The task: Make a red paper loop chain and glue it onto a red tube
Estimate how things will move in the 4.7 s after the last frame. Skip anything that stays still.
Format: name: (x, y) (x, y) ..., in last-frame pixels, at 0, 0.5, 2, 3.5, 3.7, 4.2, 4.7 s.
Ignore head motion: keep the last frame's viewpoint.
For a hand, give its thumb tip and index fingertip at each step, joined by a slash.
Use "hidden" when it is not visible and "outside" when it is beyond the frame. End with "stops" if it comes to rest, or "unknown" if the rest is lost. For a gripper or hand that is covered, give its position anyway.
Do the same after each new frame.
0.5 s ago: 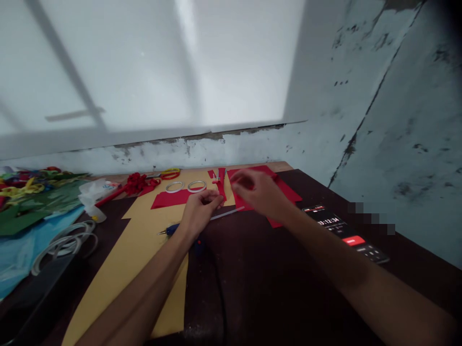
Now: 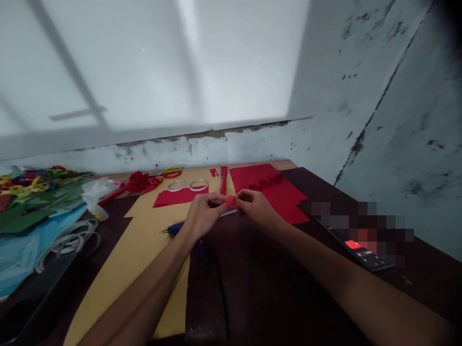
red paper loop chain: (264, 184) (264, 184) (264, 184) (265, 184) (265, 184) (244, 193) (238, 204)
short red paper strip: (230, 202) (231, 202) (233, 210) (228, 218) (229, 216) (219, 192) (216, 192)
left hand: (235, 204)/(232, 205) (232, 207)/(233, 207) (228, 208)/(232, 208) (220, 201)/(216, 205) (221, 199)/(216, 203) (214, 184)/(208, 186) (211, 182)/(207, 185)
right hand: (233, 204)/(236, 204) (234, 206)/(237, 207) (232, 205)/(235, 205) (248, 201)/(240, 202) (248, 200)/(240, 200) (243, 186)/(244, 182) (236, 193)/(236, 190)

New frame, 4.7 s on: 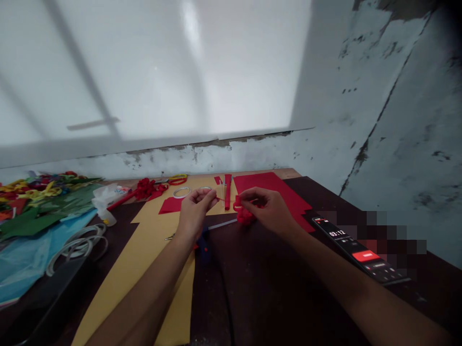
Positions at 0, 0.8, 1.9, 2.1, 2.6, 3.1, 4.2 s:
short red paper strip: (222, 200) (230, 206) (232, 205) stops
left hand: (217, 191)/(213, 192) (231, 201)/(225, 200) (233, 204)/(231, 203) (234, 206)/(232, 204) (235, 206)/(235, 204) (235, 208)/(236, 206) (236, 209)/(231, 200)
right hand: (242, 201)/(241, 199) (243, 196)/(244, 194) (238, 205)/(234, 205) (240, 206)/(235, 206) (239, 207)/(235, 206) (242, 208)/(237, 208) (238, 207)/(238, 203)

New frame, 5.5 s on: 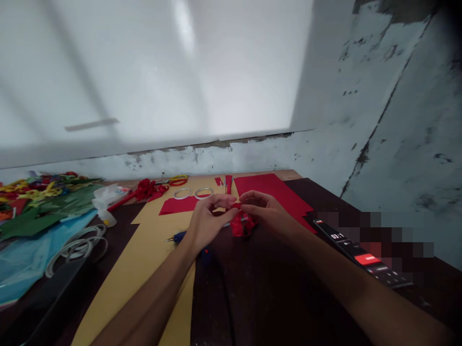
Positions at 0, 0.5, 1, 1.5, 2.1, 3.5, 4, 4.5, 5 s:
red paper loop chain: (242, 224) (241, 225) (241, 224) (242, 226) (242, 226) (242, 224) (242, 227) (241, 228) (191, 204)
short red paper strip: (236, 206) (236, 207) (238, 206) (234, 206) (237, 204) (237, 205) (238, 208) (237, 210) (168, 174)
left hand: (238, 210)/(236, 201) (240, 214)/(241, 205) (238, 214)/(239, 203) (234, 211)/(238, 202) (239, 211)/(239, 201) (238, 212)/(235, 200) (240, 217)/(239, 200) (242, 217)/(238, 203) (166, 176)/(157, 173)
right hand: (241, 207)/(241, 202) (240, 210)/(241, 203) (242, 211)/(240, 207) (238, 211)/(236, 207) (240, 209)/(238, 205) (242, 206)/(238, 204) (243, 210)/(239, 211) (242, 207)/(240, 210) (217, 238)/(223, 242)

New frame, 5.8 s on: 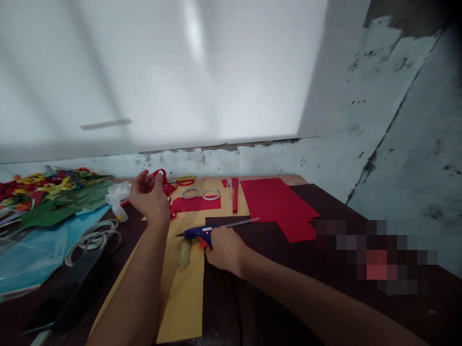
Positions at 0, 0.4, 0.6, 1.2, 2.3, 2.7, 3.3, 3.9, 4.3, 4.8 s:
red paper loop chain: (170, 199) (172, 200) (173, 199) (223, 211) (233, 224) stops
short red paper strip: (160, 174) (164, 175) (167, 175) (216, 183) (230, 195) (231, 196) stops
blue hot glue gun: (201, 235) (211, 219) (219, 209) (275, 171) (270, 196) (268, 197) (266, 197) stops
left hand: (159, 173)/(148, 171) (164, 174)/(151, 170) (169, 175)/(156, 169) (215, 185)/(209, 174) (230, 196)/(224, 185) (232, 198)/(227, 185) (234, 199)/(228, 185) stops
right hand: (210, 248)/(214, 243) (217, 234)/(221, 230) (223, 221)/(229, 219) (272, 186)/(272, 186) (264, 207)/(260, 208) (262, 209)/(261, 212) (260, 210)/(261, 216) (258, 210)/(263, 220) (258, 211)/(266, 223) (258, 213)/(267, 224)

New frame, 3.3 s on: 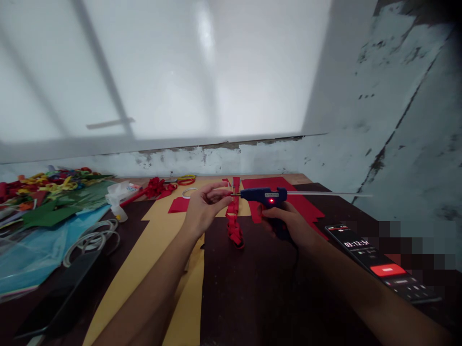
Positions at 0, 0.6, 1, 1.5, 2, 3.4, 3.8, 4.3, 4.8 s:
red paper loop chain: (234, 225) (235, 226) (235, 226) (235, 225) (235, 225) (212, 214) (212, 213) (220, 214) (237, 226)
short red paper strip: (232, 197) (234, 198) (234, 198) (234, 198) (234, 197) (205, 183) (207, 182) (219, 185) (238, 196)
blue hot glue gun: (268, 198) (268, 199) (268, 200) (267, 200) (268, 200) (243, 224) (205, 241) (212, 252) (212, 252)
left hand: (233, 199)/(228, 185) (234, 201)/(229, 185) (234, 201)/(229, 186) (234, 201)/(229, 186) (233, 201)/(229, 186) (204, 183)/(197, 176) (206, 183)/(199, 175) (220, 188)/(215, 181) (239, 198)/(236, 193)
right hand: (262, 211)/(263, 217) (260, 211)/(265, 221) (259, 212)/(267, 225) (259, 214)/(269, 226) (259, 214)/(269, 225) (247, 236)/(256, 242) (205, 252)/(215, 261) (231, 197)/(234, 197) (245, 198)/(243, 196)

